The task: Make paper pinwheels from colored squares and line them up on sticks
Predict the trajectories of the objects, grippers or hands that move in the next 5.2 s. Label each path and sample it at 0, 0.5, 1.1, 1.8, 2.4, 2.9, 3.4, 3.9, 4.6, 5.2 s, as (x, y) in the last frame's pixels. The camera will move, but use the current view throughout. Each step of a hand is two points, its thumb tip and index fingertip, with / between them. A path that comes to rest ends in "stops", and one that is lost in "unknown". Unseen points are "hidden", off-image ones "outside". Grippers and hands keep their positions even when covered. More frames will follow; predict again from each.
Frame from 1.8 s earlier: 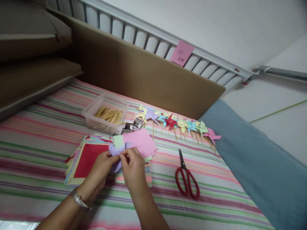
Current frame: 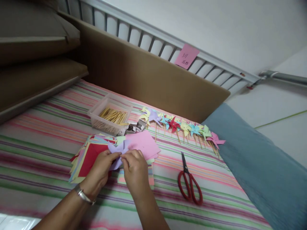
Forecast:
lavender paper pinwheel: (118, 154) (119, 156) (122, 155) (122, 154) (123, 154) (123, 155) (124, 156) (125, 156) (123, 156) (122, 153)
left hand: (123, 153)/(122, 154) (123, 154)/(122, 155) (125, 153)/(125, 152) (126, 153)/(126, 152) (127, 154)/(127, 151) (128, 155)/(128, 153) (129, 155)/(128, 153) (130, 156)/(128, 155) (129, 156)/(129, 154) (125, 152)/(125, 149)
right hand: (124, 158)/(120, 157) (126, 158)/(123, 157) (127, 156)/(124, 156) (127, 156)/(125, 156) (128, 157)/(126, 157) (128, 156)/(128, 157) (128, 156)/(128, 157) (129, 156)/(130, 157) (129, 157)/(129, 152) (133, 149)/(129, 152)

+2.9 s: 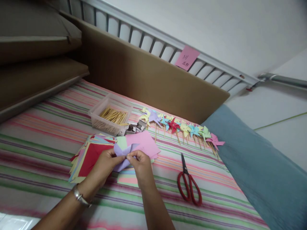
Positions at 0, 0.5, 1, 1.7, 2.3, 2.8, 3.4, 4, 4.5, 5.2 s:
lavender paper pinwheel: (124, 155) (124, 156) (125, 156) (123, 156) (123, 153) (123, 154) (122, 152) (126, 153) (114, 150) (110, 159)
left hand: (128, 155)/(128, 154) (129, 155)/(128, 153) (131, 157)/(129, 155) (129, 156)/(129, 154) (126, 152)/(126, 149) (127, 154)/(126, 150) (123, 154)/(123, 156) (123, 157)/(127, 155) (116, 151)/(117, 153) (104, 161)/(103, 164)
right hand: (128, 156)/(128, 157) (128, 156)/(129, 157) (129, 156)/(130, 157) (129, 157)/(129, 153) (133, 150)/(129, 152) (130, 152)/(129, 157) (132, 148)/(130, 150) (127, 152)/(125, 152) (140, 139)/(139, 139) (104, 122)/(106, 121)

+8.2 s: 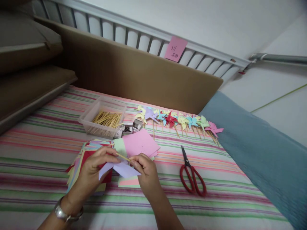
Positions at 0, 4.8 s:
lavender paper pinwheel: (120, 169) (191, 119)
thin wooden stick: (125, 158) (192, 133)
right hand: (133, 160)/(128, 163) (193, 137)/(193, 137)

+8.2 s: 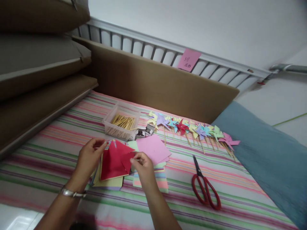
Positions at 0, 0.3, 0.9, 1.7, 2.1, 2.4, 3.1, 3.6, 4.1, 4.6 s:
red paper square: (118, 158) (130, 149) hidden hidden (107, 145) (106, 146) (110, 144) (112, 147) (113, 147) (121, 154)
red-handled scissors: (202, 181) (202, 181) (202, 181) (202, 185) (150, 171) (142, 173) (137, 185) (136, 184) (137, 184) (161, 170)
left hand: (109, 143)/(106, 142) (117, 142)/(122, 146) unknown
right hand: (132, 159)/(134, 160) (142, 153)/(143, 154) (159, 153)/(158, 150) (202, 188)/(206, 178) (141, 173)/(143, 164) (132, 175)/(132, 166) (129, 196)/(128, 189) (125, 193)/(125, 187) (126, 191)/(126, 187) (150, 174)/(149, 163)

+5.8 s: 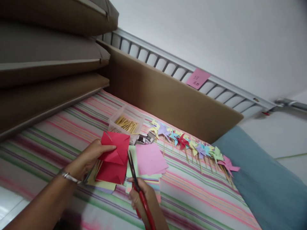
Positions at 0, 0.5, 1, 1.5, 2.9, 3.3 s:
red paper square: (115, 148) (114, 150) (113, 150) (114, 150) (134, 162) (116, 150)
red-handled scissors: (137, 187) (130, 192) (129, 193) (130, 193) (154, 177) (135, 190)
left hand: (118, 147)/(119, 144) (116, 150)/(119, 147) (116, 150)/(119, 147) (116, 151)/(119, 147) (138, 162)/(138, 162) (119, 151)/(121, 149)
right hand: (129, 190)/(128, 182) (121, 198)/(119, 192) (120, 198)/(118, 192) (120, 199)/(119, 196) (146, 172)/(149, 166) (126, 192)/(125, 181)

